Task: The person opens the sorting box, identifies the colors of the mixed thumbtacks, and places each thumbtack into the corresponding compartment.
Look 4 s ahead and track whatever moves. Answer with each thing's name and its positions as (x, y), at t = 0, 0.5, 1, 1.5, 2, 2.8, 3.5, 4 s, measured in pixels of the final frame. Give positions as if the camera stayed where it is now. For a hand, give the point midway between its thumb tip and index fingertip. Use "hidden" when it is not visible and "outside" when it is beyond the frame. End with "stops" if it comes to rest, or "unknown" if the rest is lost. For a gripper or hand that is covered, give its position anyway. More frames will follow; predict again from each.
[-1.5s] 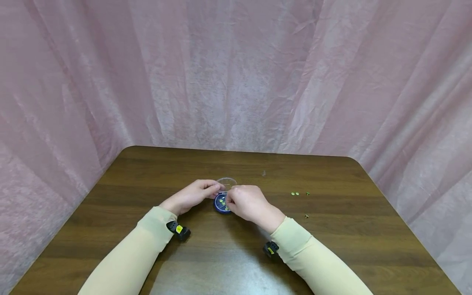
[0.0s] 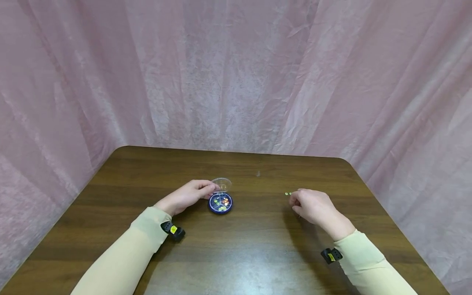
pale mint thumbtack: hidden hidden hidden (299, 213) (301, 214) (275, 203) (239, 185) (247, 173)
right hand: (292, 208) (297, 214) (298, 213) (300, 212) (301, 213) (275, 203) (238, 186) (246, 177)

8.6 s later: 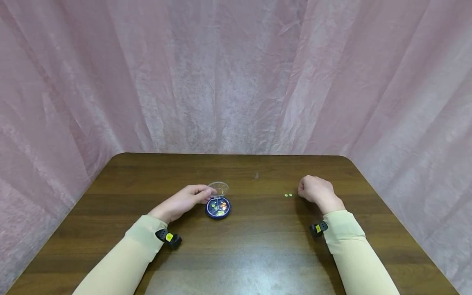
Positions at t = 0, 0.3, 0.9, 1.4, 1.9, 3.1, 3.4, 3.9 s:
green thumbtack: hidden hidden (300, 194) (299, 193) hidden (263, 182) (262, 174) (262, 169)

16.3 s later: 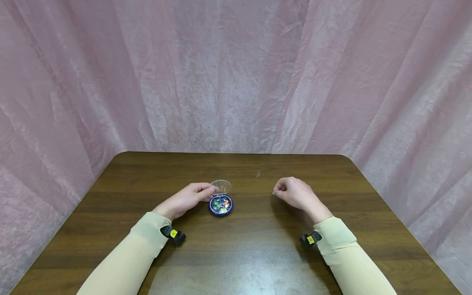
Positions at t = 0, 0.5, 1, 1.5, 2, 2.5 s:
green thumbtack: (274, 193) (257, 191) (255, 189) (258, 187) (255, 190) (232, 198)
right hand: (273, 192) (257, 192) (254, 190) (258, 189) (255, 192) (232, 199)

